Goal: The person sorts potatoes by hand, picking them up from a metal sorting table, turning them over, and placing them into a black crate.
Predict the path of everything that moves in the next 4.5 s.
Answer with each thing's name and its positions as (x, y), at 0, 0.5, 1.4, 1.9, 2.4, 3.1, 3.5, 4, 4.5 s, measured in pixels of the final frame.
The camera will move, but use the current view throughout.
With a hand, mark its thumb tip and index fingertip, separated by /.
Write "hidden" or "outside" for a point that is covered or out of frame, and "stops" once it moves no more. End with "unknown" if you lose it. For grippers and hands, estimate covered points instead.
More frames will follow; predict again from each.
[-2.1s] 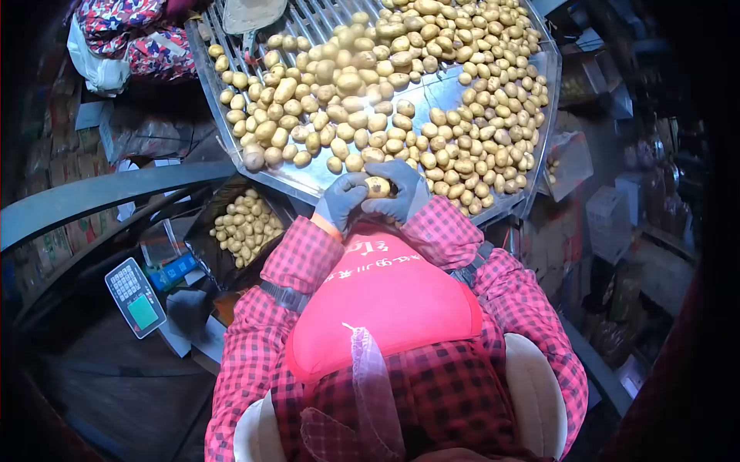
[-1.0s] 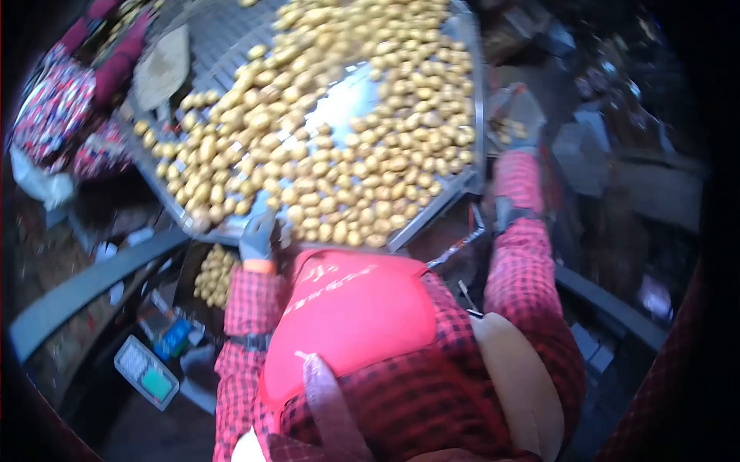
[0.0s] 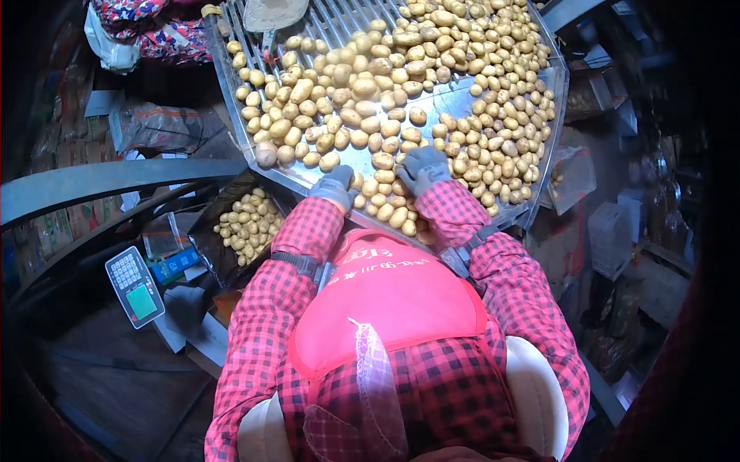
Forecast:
handful of yellow potatoes: hidden hidden (331, 208) (342, 212) (328, 213) (249, 214) hidden hidden hidden
handful of yellow potatoes: hidden hidden hidden hidden hidden (334, 184) (329, 211) (281, 221) hidden
pile of loose yellow potatoes: (399, 185) (369, 197) (433, 103) (433, 103) (433, 103) (433, 103) (433, 103) (421, 175) (439, 167)
left hand: (357, 193)/(347, 178) (358, 190)/(362, 178) (337, 183)/(347, 181) (326, 169)/(359, 173) (313, 194)/(337, 196) (245, 214)/(254, 208) (329, 199)/(343, 192) (259, 205)/(275, 210) (218, 229)/(229, 223)
right hand: (401, 173)/(403, 164) (385, 166)/(388, 153) (353, 128)/(351, 105) (352, 175)/(345, 161) (357, 94)/(345, 79) (353, 188)/(343, 169) (337, 219)/(326, 187) (426, 175)/(429, 143) (467, 144)/(489, 135)

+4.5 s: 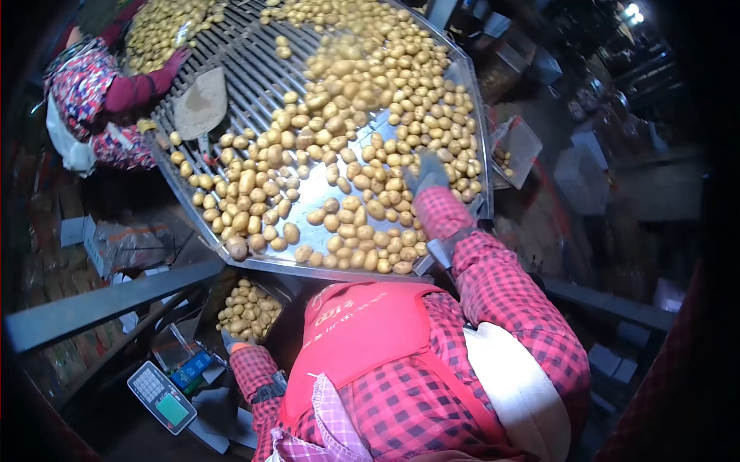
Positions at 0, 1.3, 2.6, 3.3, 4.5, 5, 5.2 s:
handful of yellow potatoes: hidden (345, 238) (276, 266) (284, 271) (291, 267) stops
pile of loose yellow potatoes: (387, 202) (424, 174) (411, 198) (393, 195) (374, 205) (372, 213) (372, 213)
left hand: (219, 326)/(227, 318) (332, 201)/(348, 206) (281, 230)/(286, 236) (275, 236)/(280, 241) (283, 233)/(288, 240) stops
right hand: (405, 170)/(420, 153) (373, 204)/(367, 180) (419, 222)/(434, 191) (403, 215)/(396, 192) (392, 222)/(389, 202) (403, 252)/(399, 242) (399, 255)/(391, 245)

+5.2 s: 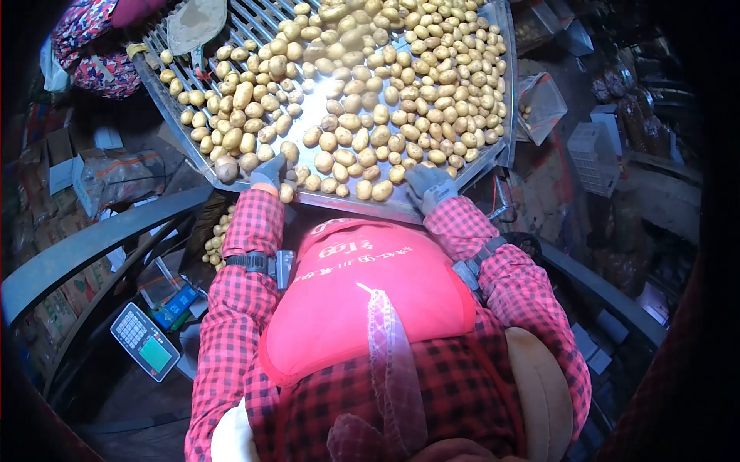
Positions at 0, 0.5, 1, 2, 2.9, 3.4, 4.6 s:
handful of yellow potatoes: (287, 192) (320, 219) (330, 220) (312, 240) hidden hidden hidden
pile of loose yellow potatoes: (395, 134) (395, 134) (395, 134) (395, 134) (409, 144) (399, 136) (385, 128)
left hand: (280, 154)/(287, 159) (321, 168)/(341, 183) (341, 203)/(349, 204) (295, 205)/(331, 203) (216, 253)/(221, 240) (223, 207)/(233, 197) (266, 173)/(275, 169)
right hand: (409, 189)/(402, 176) (358, 209)/(359, 182) (417, 174)/(420, 153) (362, 158)/(365, 146) (450, 129)/(461, 116) (476, 90)/(492, 80) (394, 62)/(401, 55)

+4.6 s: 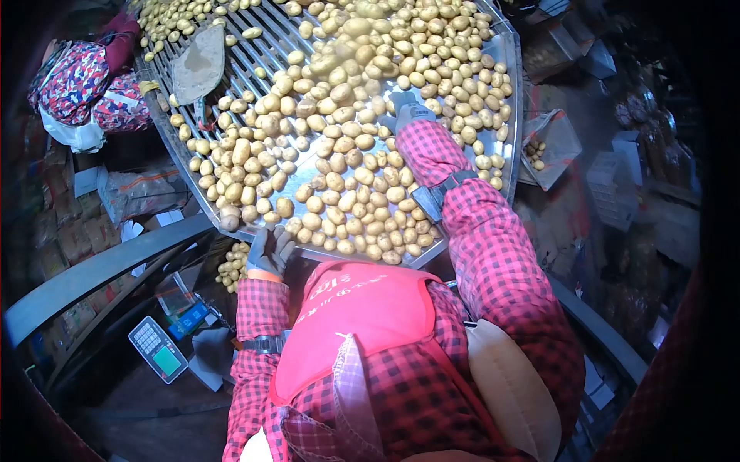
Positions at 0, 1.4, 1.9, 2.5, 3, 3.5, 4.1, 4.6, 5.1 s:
pile of loose yellow potatoes: (370, 191) (402, 173) (403, 172) (410, 179) (403, 178) (395, 179) (388, 190) (393, 189) (388, 198)
left hand: (260, 231)/(271, 223) (275, 225)/(272, 220) (284, 217)/(274, 202) (285, 218)/(275, 205) (286, 219)/(275, 205) (285, 217)/(275, 205) (284, 217)/(275, 208) (284, 221)/(274, 210) (286, 226)/(278, 212)
right hand: (384, 117)/(394, 107) (468, 70)/(481, 59) (445, 122)/(462, 101) (459, 198)/(481, 180) (465, 212)/(483, 195) (500, 124)/(507, 100) (444, 148)/(453, 125) (363, 237)/(369, 205) (340, 249)/(343, 219)

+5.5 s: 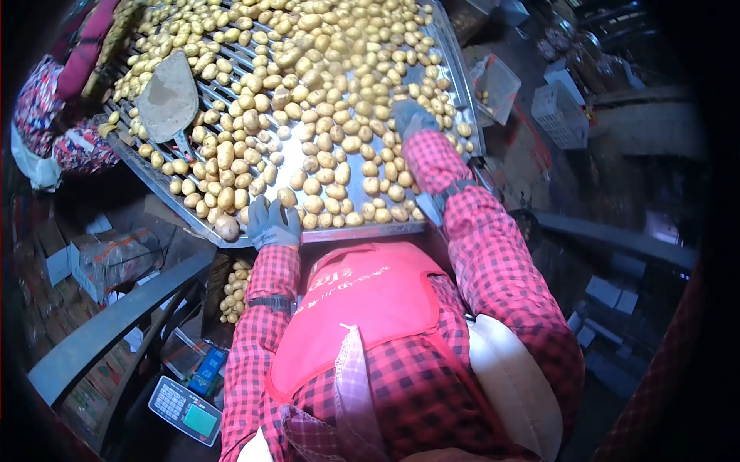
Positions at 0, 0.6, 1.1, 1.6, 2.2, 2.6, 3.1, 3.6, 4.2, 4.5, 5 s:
pile of loose yellow potatoes: (364, 156) (368, 144) (385, 138) (393, 135) (393, 135) (387, 137) (390, 142) (378, 154) (378, 148) (398, 132) (406, 142)
left hand: (291, 211)/(277, 202) (293, 207)/(276, 197) (294, 207)/(279, 198) (295, 205)/(279, 196) (295, 206)/(277, 194) (296, 205)/(279, 196) (295, 206)/(280, 199) (326, 208)/(306, 183) (310, 213)/(304, 205) (301, 228)/(292, 219) (302, 229)/(293, 221)
right hand: (394, 112)/(396, 111) (387, 76)/(385, 65) (419, 76)/(417, 74) (438, 43)/(435, 36) (442, 59)/(445, 52) (412, 73)/(419, 50) (392, 182)/(388, 154) (404, 193)/(403, 161) (406, 132)/(410, 110) (355, 161)/(349, 130) (364, 184)/(357, 174)

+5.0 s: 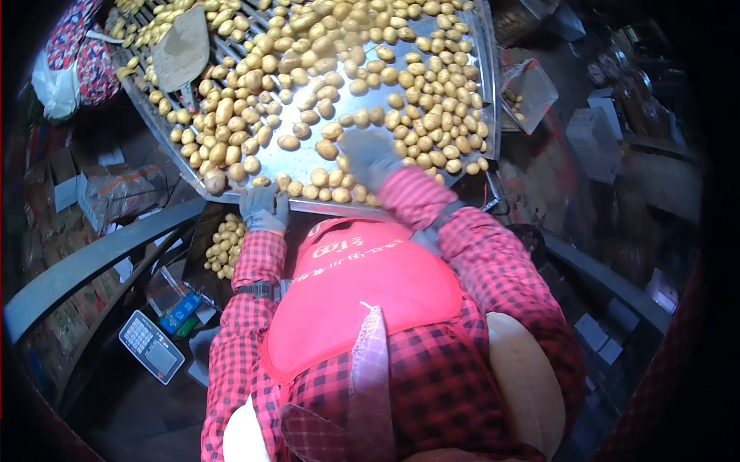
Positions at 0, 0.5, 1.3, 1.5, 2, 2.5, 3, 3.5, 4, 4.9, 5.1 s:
yellow oval potato: hidden hidden (345, 146) (342, 156) (251, 217) (264, 195) (264, 198) (265, 198) stops
pile of loose yellow potatoes: (405, 127) (401, 132) (419, 112) (419, 112) (419, 112) (403, 139) (403, 123) (392, 125) (382, 125) (356, 155) (356, 155)
left hand: (284, 196)/(277, 186) (283, 196)/(276, 186) (279, 194)/(276, 187) (269, 181)/(279, 173) (232, 199)/(244, 202) (249, 170)/(263, 175) (251, 172)/(263, 176) stops
right hand: (355, 162)/(351, 150) (425, 107)/(434, 92) (349, 155)/(344, 138) (340, 173)/(337, 152) (298, 211)/(296, 196) (415, 75)/(420, 70) (416, 80)/(421, 71) (413, 86)/(419, 66) (337, 101)/(338, 82) (290, 81)/(275, 71) (299, 85)/(281, 79)

